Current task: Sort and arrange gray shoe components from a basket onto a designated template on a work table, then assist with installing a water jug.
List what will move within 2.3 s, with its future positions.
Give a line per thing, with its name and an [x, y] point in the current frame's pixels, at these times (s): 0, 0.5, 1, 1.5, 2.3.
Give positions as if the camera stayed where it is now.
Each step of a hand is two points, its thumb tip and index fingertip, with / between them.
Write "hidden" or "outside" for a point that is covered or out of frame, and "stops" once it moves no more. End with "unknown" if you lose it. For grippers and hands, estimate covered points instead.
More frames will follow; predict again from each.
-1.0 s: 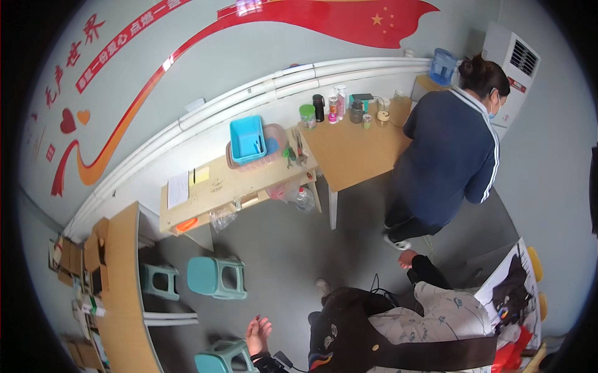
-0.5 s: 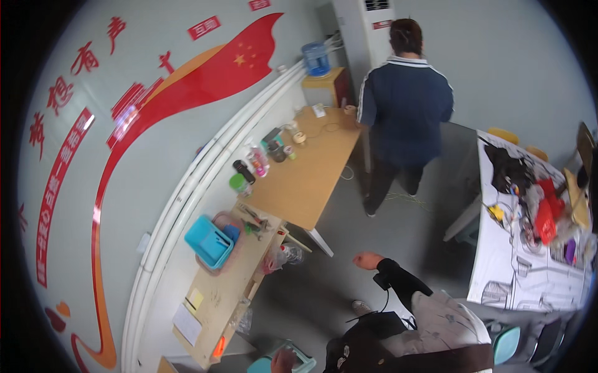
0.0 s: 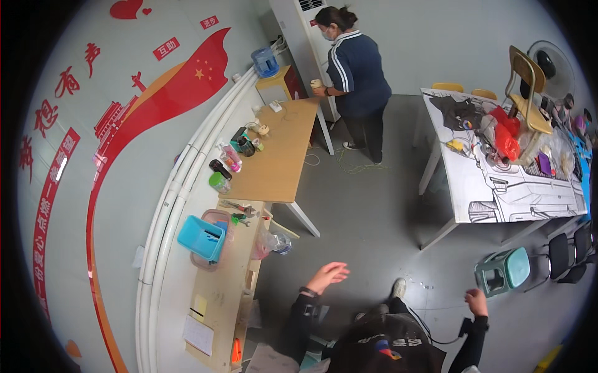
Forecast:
left hand: [340, 267]/[345, 265] [518, 284]/[518, 273] unknown

